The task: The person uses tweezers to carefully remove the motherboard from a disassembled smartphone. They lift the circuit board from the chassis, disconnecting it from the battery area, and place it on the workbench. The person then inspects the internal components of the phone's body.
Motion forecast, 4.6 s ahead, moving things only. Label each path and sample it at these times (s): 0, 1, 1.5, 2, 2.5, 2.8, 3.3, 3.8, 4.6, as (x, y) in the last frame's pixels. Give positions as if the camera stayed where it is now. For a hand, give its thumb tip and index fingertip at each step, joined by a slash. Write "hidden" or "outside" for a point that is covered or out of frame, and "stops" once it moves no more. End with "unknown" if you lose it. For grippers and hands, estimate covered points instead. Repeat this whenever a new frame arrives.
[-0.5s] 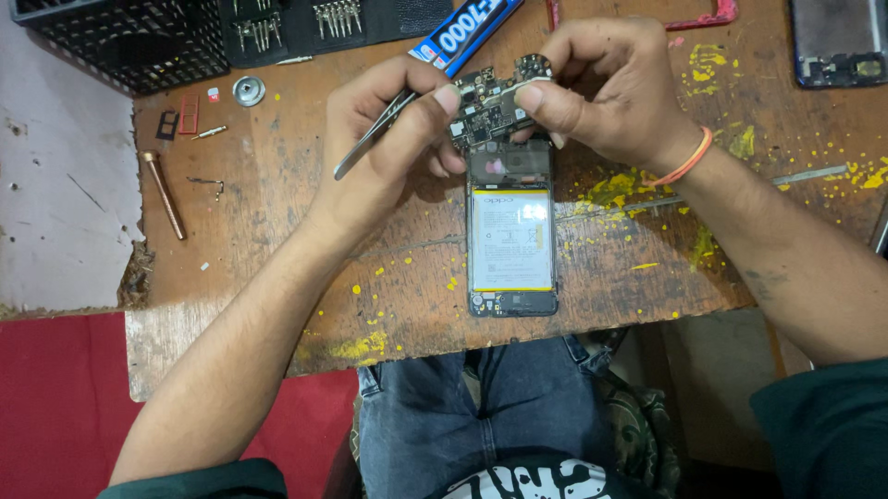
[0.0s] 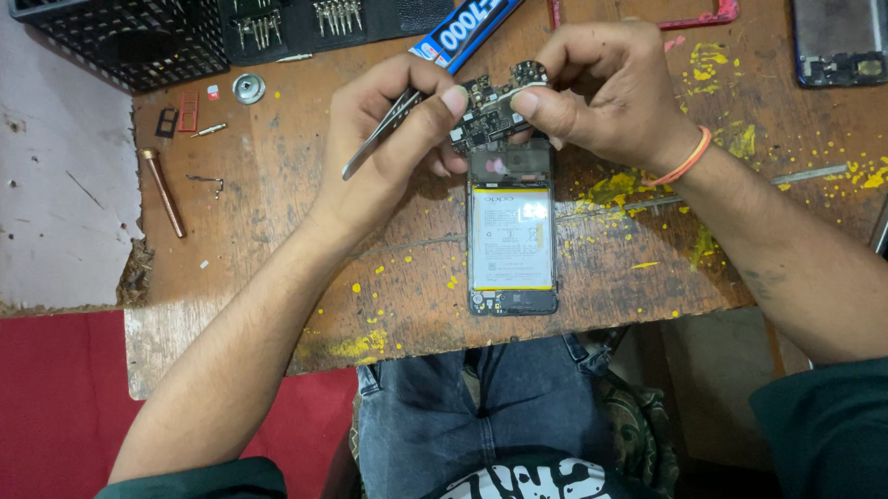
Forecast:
smartphone motherboard: (494, 111) (499, 72) (502, 69) (502, 70) (499, 73) (500, 72) (502, 72) (493, 83) (409, 196)
metal tweezers: (382, 132) (388, 133) (392, 134) (398, 138) (389, 135) (381, 136) (381, 138) (385, 126) (345, 250)
left hand: (456, 95)/(461, 105) (463, 97)/(457, 101) (465, 111)/(461, 107) (469, 118)/(458, 117) (461, 111)/(457, 110) (452, 109)/(457, 109) (455, 107)/(459, 114) (462, 94)/(456, 103) (361, 237)/(358, 206)
right hand: (525, 99)/(537, 96) (541, 61)/(548, 66) (541, 57)/(551, 73) (541, 55)/(553, 73) (539, 59)/(552, 77) (541, 55)/(553, 74) (543, 54)/(555, 74) (534, 68)/(543, 78) (520, 64)/(534, 36)

